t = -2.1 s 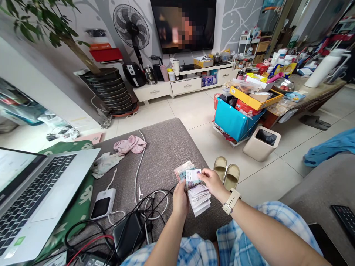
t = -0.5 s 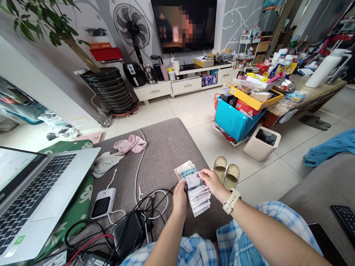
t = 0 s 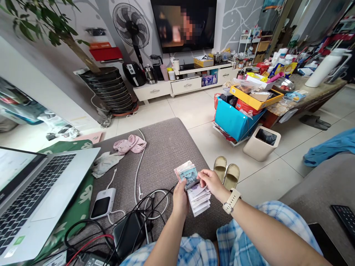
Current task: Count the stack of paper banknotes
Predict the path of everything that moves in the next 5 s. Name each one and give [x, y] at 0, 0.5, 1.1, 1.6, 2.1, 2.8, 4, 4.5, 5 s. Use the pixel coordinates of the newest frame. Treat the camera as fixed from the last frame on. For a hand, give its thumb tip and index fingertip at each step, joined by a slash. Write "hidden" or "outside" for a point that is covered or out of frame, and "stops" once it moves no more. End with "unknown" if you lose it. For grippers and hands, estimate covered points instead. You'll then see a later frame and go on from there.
right hand: [198, 173]/[198, 180] [195, 180]/[200, 177] [197, 179]/[201, 171] [197, 177]/[199, 178] [197, 177]/[200, 181] [199, 172]/[200, 179] [199, 176]/[201, 179] stops

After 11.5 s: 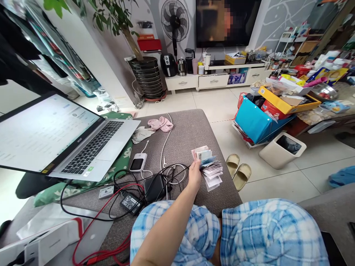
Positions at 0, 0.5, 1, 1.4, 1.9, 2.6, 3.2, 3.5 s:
stack of paper banknotes: [207, 167] [207, 167] [210, 166] [210, 159] [209, 166] [211, 165] stops
left hand: [200, 160]/[203, 160] [201, 160]/[203, 160] [205, 156]/[207, 156] [206, 153]/[207, 154] [206, 156]/[207, 156] [206, 157]/[207, 156] [205, 157]/[207, 156] [208, 159]/[210, 157]

